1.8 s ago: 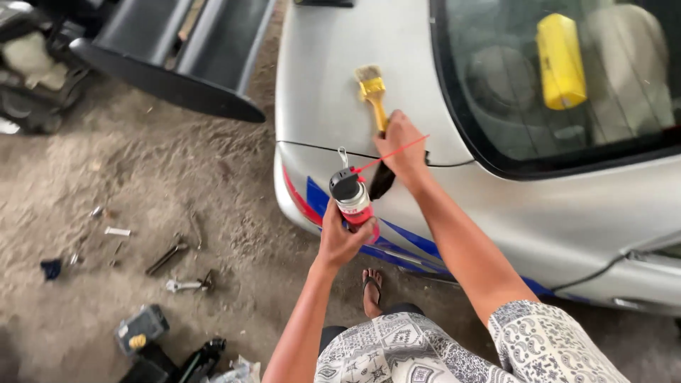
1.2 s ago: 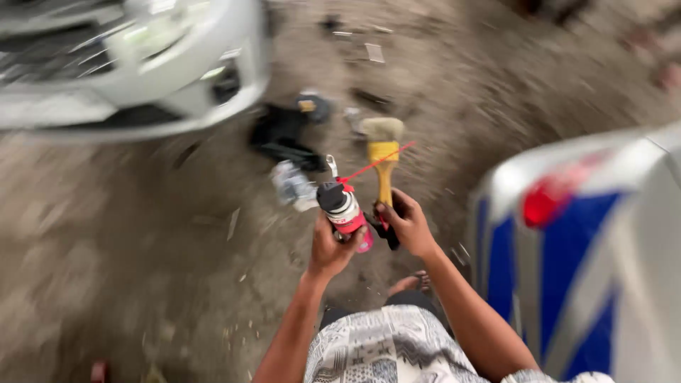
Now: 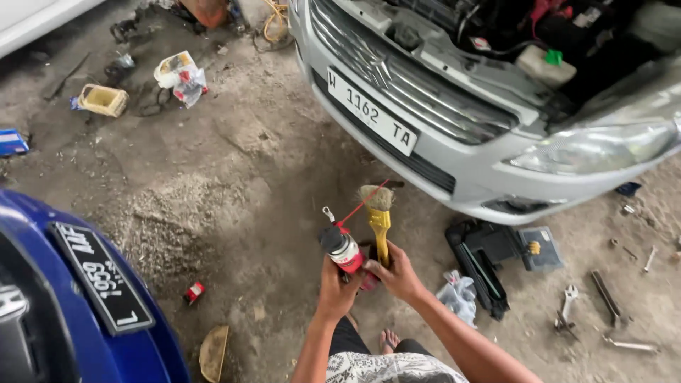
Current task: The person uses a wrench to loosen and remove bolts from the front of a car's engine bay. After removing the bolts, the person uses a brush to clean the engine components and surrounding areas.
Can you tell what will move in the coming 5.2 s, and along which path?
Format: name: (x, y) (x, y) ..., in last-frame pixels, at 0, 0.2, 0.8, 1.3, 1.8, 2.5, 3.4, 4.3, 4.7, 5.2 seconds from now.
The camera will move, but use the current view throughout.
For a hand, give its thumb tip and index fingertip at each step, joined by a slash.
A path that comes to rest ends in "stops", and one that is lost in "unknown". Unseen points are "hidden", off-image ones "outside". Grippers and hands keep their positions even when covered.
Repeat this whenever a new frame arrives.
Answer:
red spray can with straw: (345, 253) (333, 192) (328, 32) outside outside outside outside outside outside outside
yellow paintbrush with red tip: (380, 223) (349, 148) outside outside outside outside outside outside outside outside
silver wrench: (330, 217) (323, 163) (317, 33) outside outside outside stops
left hand: (367, 265)/(354, 245) (341, 207)/(327, 175) (314, 31)/(320, 17) outside outside outside outside outside outside outside
right hand: (366, 261)/(363, 245) (325, 203)/(340, 191) (313, 40)/(330, 39) outside outside outside outside outside outside outside

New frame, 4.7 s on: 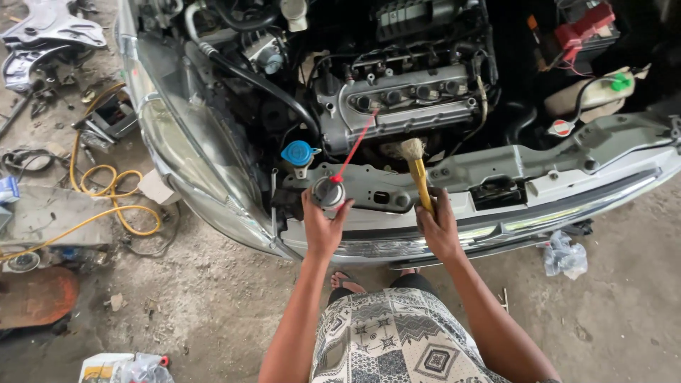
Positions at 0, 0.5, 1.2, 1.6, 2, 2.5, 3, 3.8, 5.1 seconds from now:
yellow paintbrush with red tip: (418, 173) (426, 190) (471, 157) (509, 132) (528, 143) (540, 124) (529, 100) (446, 116) (463, 98)
left hand: (356, 202)/(324, 186) (363, 193)/(325, 178) (425, 194)/(425, 186) (441, 171)/(433, 159) (447, 162)/(438, 155) (449, 163)/(437, 156) (450, 162)/(436, 148) (433, 147)/(416, 141) (416, 148)/(408, 139)
right hand: (421, 205)/(422, 193) (443, 202)/(447, 190) (465, 156)/(475, 151) (505, 134)/(509, 130) (526, 142)/(528, 134) (543, 120)/(546, 114) (523, 101)/(527, 96) (452, 121)/(455, 112) (465, 97)/(469, 98)

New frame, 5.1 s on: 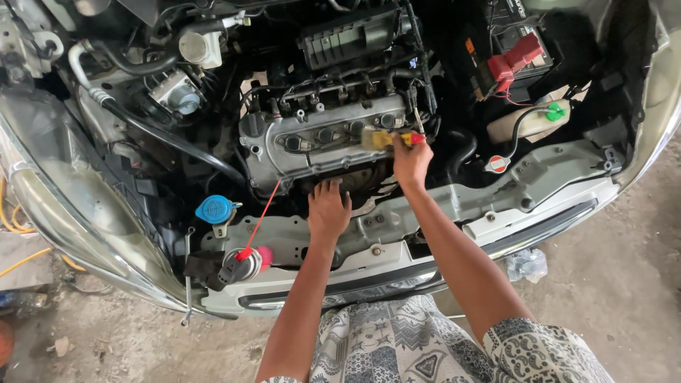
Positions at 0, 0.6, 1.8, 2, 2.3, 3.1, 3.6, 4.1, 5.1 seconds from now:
yellow paintbrush with red tip: (392, 139) (370, 133) (351, 120) (333, 117) (325, 109) (307, 107) (298, 101) (272, 126) (265, 148)
left hand: (347, 194)/(339, 183) (347, 194)/(340, 183) (338, 189)/(332, 181) (337, 189)/(331, 182) (335, 189)/(330, 182) (336, 189)/(330, 182) (335, 187)/(329, 180) (334, 187)/(329, 180) (327, 205)/(322, 195)
right hand: (394, 138)/(398, 139) (372, 133)/(376, 128) (348, 119)/(351, 115) (332, 119)/(336, 112) (329, 111)/(331, 105) (306, 118)/(308, 114) (290, 110)/(298, 108) (270, 133)/(276, 128) (265, 152)/(264, 147)

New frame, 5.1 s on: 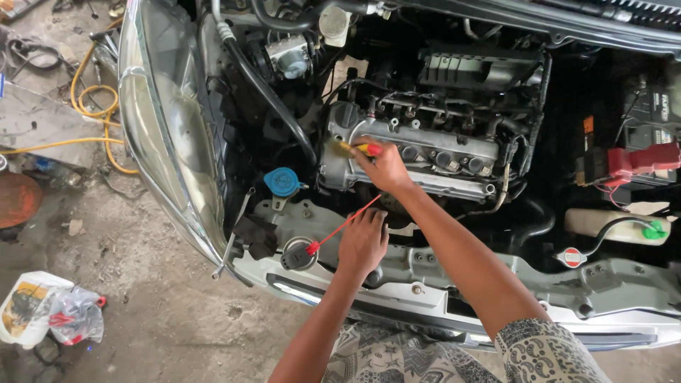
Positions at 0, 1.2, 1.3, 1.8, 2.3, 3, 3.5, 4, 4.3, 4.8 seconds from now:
yellow paintbrush with red tip: (353, 149) (418, 198) (408, 200) (438, 204) (450, 206) (450, 202) (454, 199) (446, 209) (443, 220) (449, 213)
left hand: (385, 227)/(385, 215) (386, 227)/(385, 217) (387, 227)/(385, 217) (387, 224)/(386, 217) (401, 216)/(397, 203) (413, 212)/(409, 200) (416, 216)/(412, 201) (411, 215)/(407, 205) stops
right hand: (352, 152)/(353, 148) (413, 206)/(412, 198) (414, 206)/(412, 199) (431, 209)/(435, 207) (442, 210)/(442, 204) (439, 209)/(447, 206) (446, 206)/(454, 205) (443, 216)/(443, 209) (438, 221)/(435, 216) (444, 217)/(445, 216)

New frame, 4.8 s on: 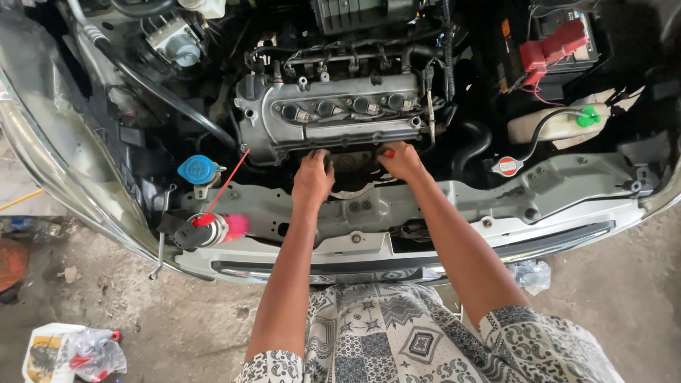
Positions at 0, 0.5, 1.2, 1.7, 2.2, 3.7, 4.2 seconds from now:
yellow paintbrush with red tip: (385, 154) (387, 156) (387, 152) (384, 165) (381, 159) (320, 160) (347, 156)
left hand: (327, 163)/(325, 155) (328, 164)/(325, 156) (329, 164)/(325, 157) (328, 164)/(325, 157) (325, 160)/(322, 152) (282, 147)/(288, 133) (289, 148)/(294, 137)
right hand: (380, 159)/(383, 158) (384, 161)/(383, 159) (388, 155)/(384, 154) (393, 155)/(394, 159) (375, 160)/(375, 158) (322, 169)/(317, 160) (353, 166)/(347, 160)

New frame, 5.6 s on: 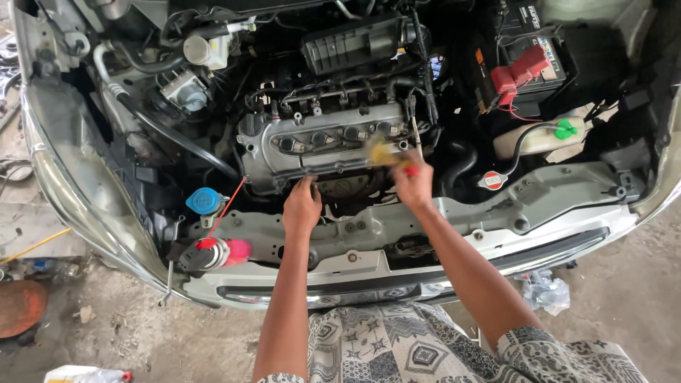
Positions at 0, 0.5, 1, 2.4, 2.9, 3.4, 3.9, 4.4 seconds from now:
yellow paintbrush with red tip: (392, 160) (430, 140) (437, 154) (393, 155) (407, 150) (400, 165) (423, 164) (415, 168)
left hand: (313, 188)/(311, 176) (313, 189)/(311, 178) (312, 185)/(314, 178) (352, 189)/(350, 180) stops
right hand: (400, 166)/(397, 159) (427, 160)/(427, 149) (444, 143)/(442, 141) (408, 153)/(404, 151) (410, 158)/(406, 150) (408, 163)/(406, 159) (427, 170)/(424, 165) (414, 174)/(415, 171)

